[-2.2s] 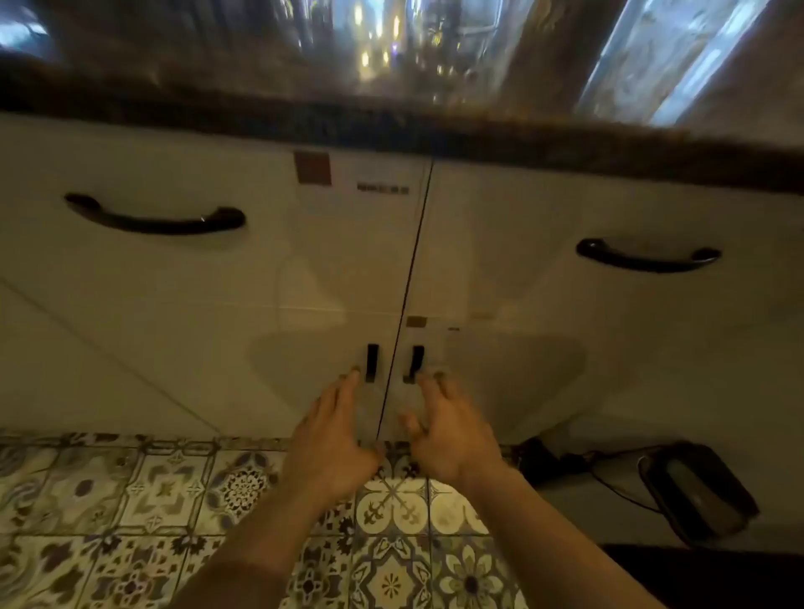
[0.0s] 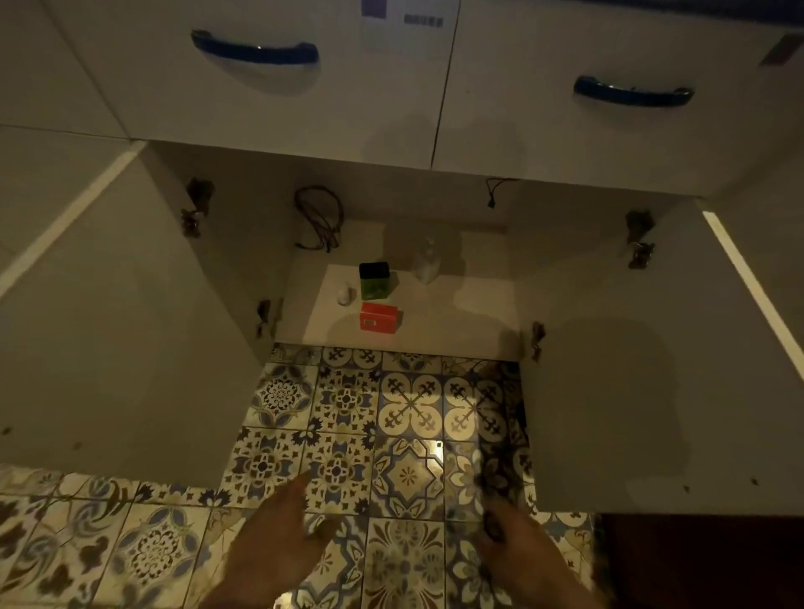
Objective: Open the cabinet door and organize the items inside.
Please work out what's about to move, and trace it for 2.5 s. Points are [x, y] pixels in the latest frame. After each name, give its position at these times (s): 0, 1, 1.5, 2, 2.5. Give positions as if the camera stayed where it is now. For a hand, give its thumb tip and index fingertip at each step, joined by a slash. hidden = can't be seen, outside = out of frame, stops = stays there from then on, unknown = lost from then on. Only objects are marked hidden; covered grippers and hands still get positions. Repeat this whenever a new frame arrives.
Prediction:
small white object: [344, 295] [344, 295] [344, 295] [346, 294] [305, 266]
red box: [379, 318] [379, 318] [379, 318] [367, 314] [316, 298]
left hand: [341, 504]/[309, 453] [375, 349]/[356, 299] [337, 303]/[325, 274] [346, 297]/[345, 282] [310, 271]/[308, 262]
right hand: [466, 520]/[470, 498] [429, 360]/[438, 318] [378, 311]/[381, 289] [365, 313]/[367, 296] [321, 306]/[321, 287]

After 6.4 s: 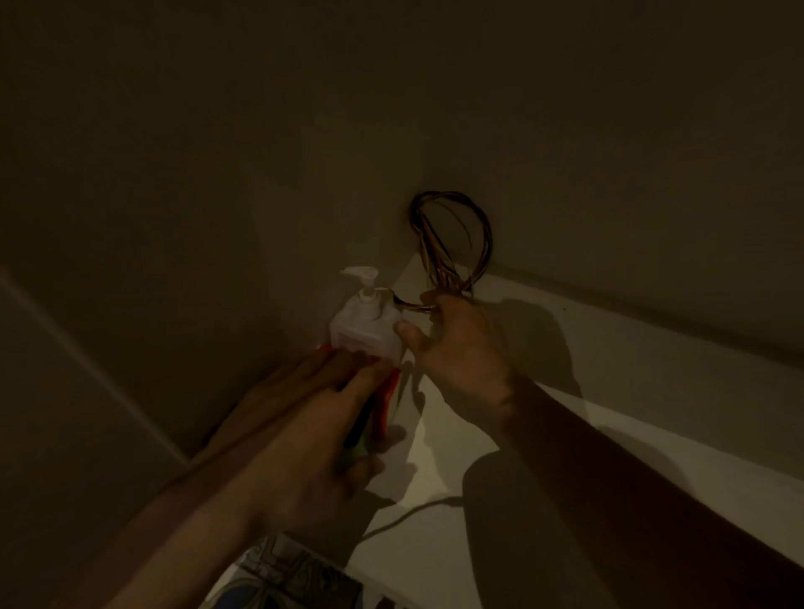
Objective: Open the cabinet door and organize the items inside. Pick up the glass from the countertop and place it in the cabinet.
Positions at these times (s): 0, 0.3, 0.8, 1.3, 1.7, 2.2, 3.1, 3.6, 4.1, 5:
green tin with black lid: [358, 427] [320, 422] [320, 422] [320, 422] [320, 422] [320, 422] hidden hidden hidden hidden
left hand: [413, 459]/[418, 346] [519, 450]/[495, 360] [625, 473]/[591, 387] [662, 488]/[620, 402] outside/[661, 483] unknown
right hand: [392, 321]/[416, 304] [511, 381]/[531, 368] [659, 476]/[686, 441] [673, 484]/[696, 447] [750, 602]/[751, 537] unknown

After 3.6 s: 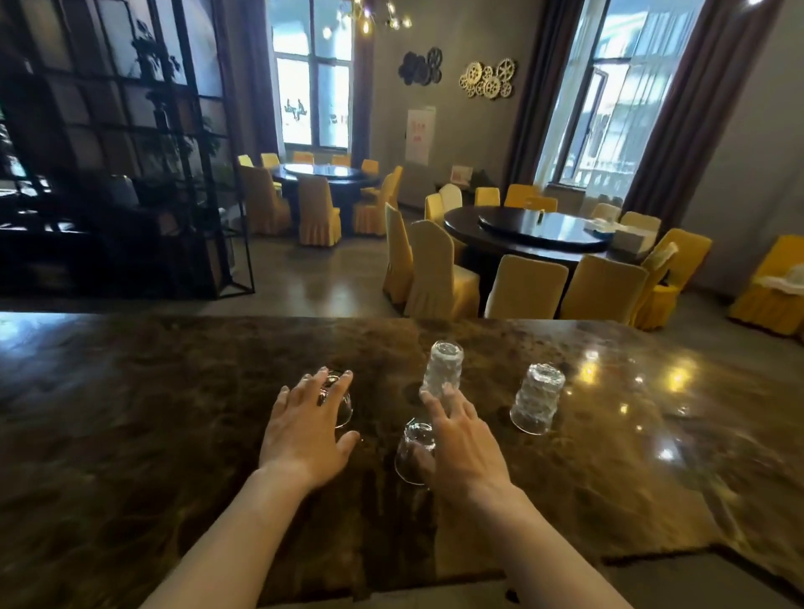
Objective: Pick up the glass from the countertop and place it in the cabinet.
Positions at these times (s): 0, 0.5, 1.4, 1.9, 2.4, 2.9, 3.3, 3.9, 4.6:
short clear glass: [335, 402] [336, 402] [391, 377] [402, 385] [408, 390] stops
short clear glass: [417, 452] [411, 460] [402, 430] [403, 435] [411, 429] stops
tall textured glass: [442, 370] [442, 370] [442, 370] [442, 370] [442, 370] [445, 380] [475, 347] [473, 370] [473, 367]
tall textured glass: [538, 399] [538, 399] [538, 399] [538, 399] [538, 399] [533, 410] [557, 373] [559, 403] [491, 429]
left hand: [361, 427]/[348, 364] [326, 421]/[356, 367] [408, 394]/[385, 356] [417, 408]/[395, 370] [424, 387]/[396, 349] [449, 386]/[466, 355] [483, 354]/[457, 335] [495, 388]/[472, 358] [486, 393]/[463, 337]
right hand: [410, 441]/[424, 382] [420, 459]/[391, 421] [384, 465]/[403, 408] [382, 466]/[405, 413] [447, 452]/[447, 401] [526, 392]/[526, 375] [550, 384]/[576, 380] [534, 417]/[561, 390] [475, 453]/[490, 409]

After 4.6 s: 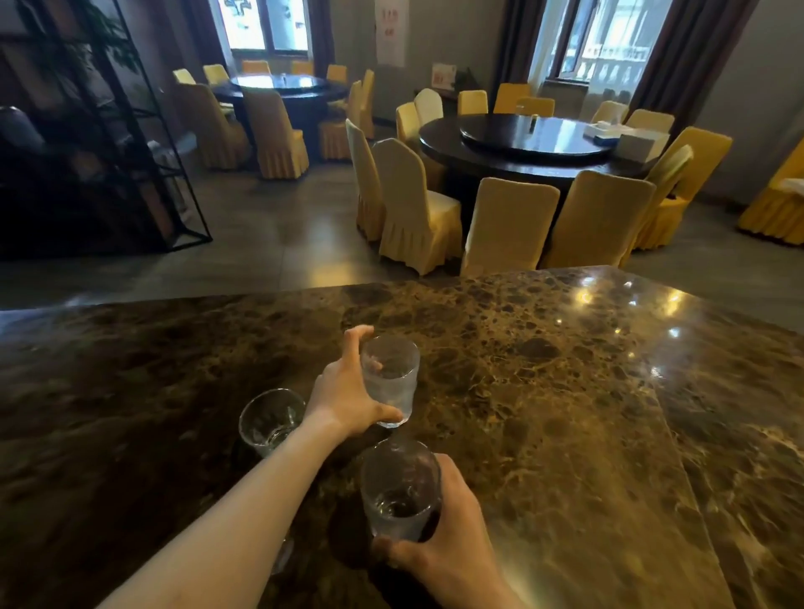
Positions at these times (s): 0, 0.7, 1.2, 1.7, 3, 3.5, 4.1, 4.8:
short clear glass: [274, 424] [274, 424] [274, 424] [274, 424] [263, 440] [262, 437] [179, 533] outside
short clear glass: [279, 550] [279, 550] [279, 550] [279, 550] [255, 540] [256, 535] outside outside
tall textured glass: [389, 379] [382, 383] [365, 385] [367, 385] [365, 374] stops
tall textured glass: [401, 493] [374, 500] [367, 501] [376, 503] [366, 523] stops
left hand: [408, 419]/[376, 332] [386, 395]/[406, 334] [368, 399]/[388, 333] [369, 399]/[386, 326] [285, 589]/[273, 459] [270, 572]/[270, 468] outside outside
right hand: [369, 545]/[399, 463] [336, 543]/[375, 446] [346, 537]/[364, 447] [358, 549]/[369, 454] [289, 452]/[223, 403] [282, 453]/[233, 409] [207, 559]/[136, 482] outside

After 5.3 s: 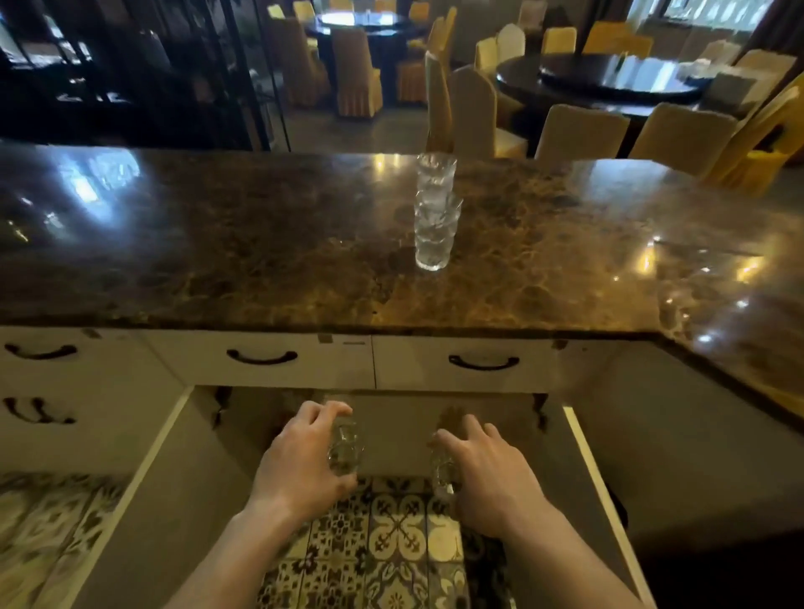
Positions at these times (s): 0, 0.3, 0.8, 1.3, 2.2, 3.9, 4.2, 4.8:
short clear glass: [446, 472] [390, 480] [356, 475] [366, 457] [355, 444] hidden hidden hidden
short clear glass: [343, 446] [322, 460] [329, 450] [365, 412] stops
left hand: [362, 477]/[354, 409] [335, 483]/[327, 432] [333, 464]/[331, 434] [368, 425]/[365, 402] [363, 404]/[357, 388] [329, 418]/[332, 402] [320, 241]/[329, 212] [403, 170]/[414, 104]
right hand: [449, 492]/[428, 435] [400, 493]/[382, 446] [354, 483]/[351, 459] [360, 468]/[359, 439] [351, 453]/[355, 427] [350, 411]/[365, 400] [354, 249]/[371, 248] [409, 200]/[419, 140]

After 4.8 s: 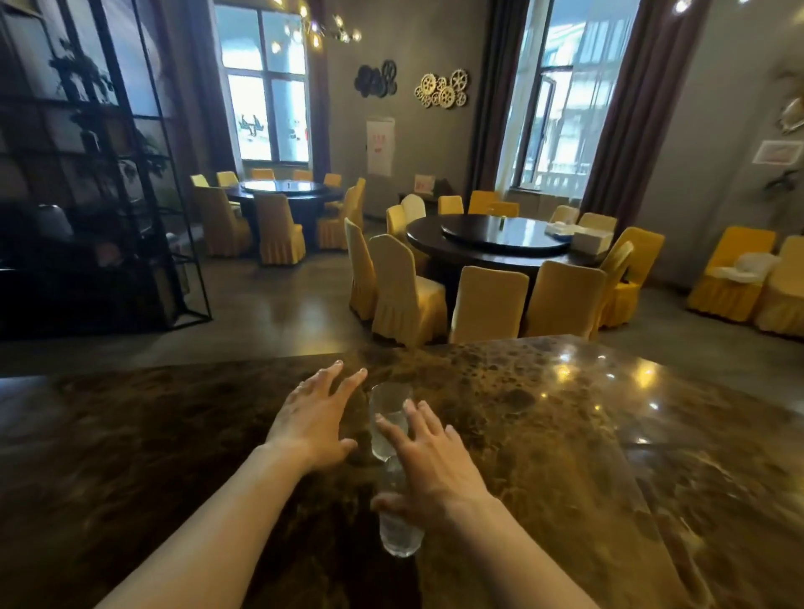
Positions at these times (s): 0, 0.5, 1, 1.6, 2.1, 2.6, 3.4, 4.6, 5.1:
tall textured glass: [389, 421] [395, 421] [212, 554] outside outside outside outside outside outside
tall textured glass: [401, 515] [399, 497] outside outside outside outside outside outside outside
left hand: [358, 440]/[364, 363] [393, 438]/[416, 390] [226, 598]/[229, 489] outside outside outside outside outside outside
right hand: [373, 496]/[375, 409] [403, 504]/[367, 457] outside/[307, 554] outside outside outside outside outside outside

